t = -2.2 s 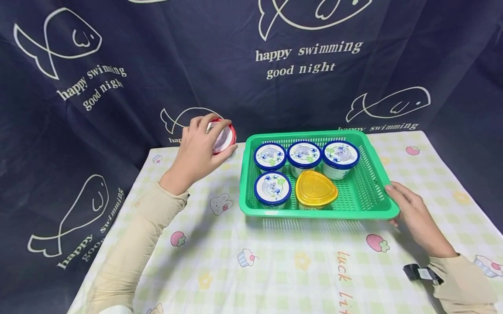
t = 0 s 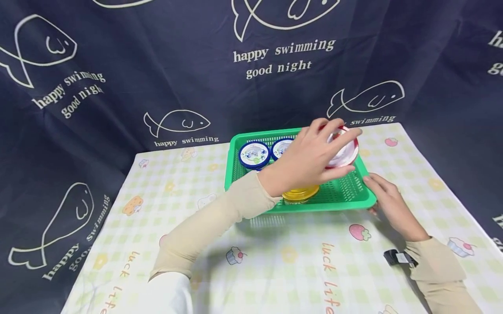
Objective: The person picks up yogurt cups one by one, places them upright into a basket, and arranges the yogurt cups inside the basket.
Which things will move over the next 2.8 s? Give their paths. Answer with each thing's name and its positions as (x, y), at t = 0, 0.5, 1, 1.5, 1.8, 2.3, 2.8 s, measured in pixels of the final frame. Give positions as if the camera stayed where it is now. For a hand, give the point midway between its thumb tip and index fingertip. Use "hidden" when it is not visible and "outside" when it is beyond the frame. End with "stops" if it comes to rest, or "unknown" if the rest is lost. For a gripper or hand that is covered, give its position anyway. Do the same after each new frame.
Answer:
red-rimmed yogurt cup: (340, 148) (355, 166) (354, 176) (349, 180) (345, 182) (335, 185) (335, 185)
left hand: (363, 149) (377, 171) (377, 181) (371, 188) (374, 185) (345, 179) (306, 173)

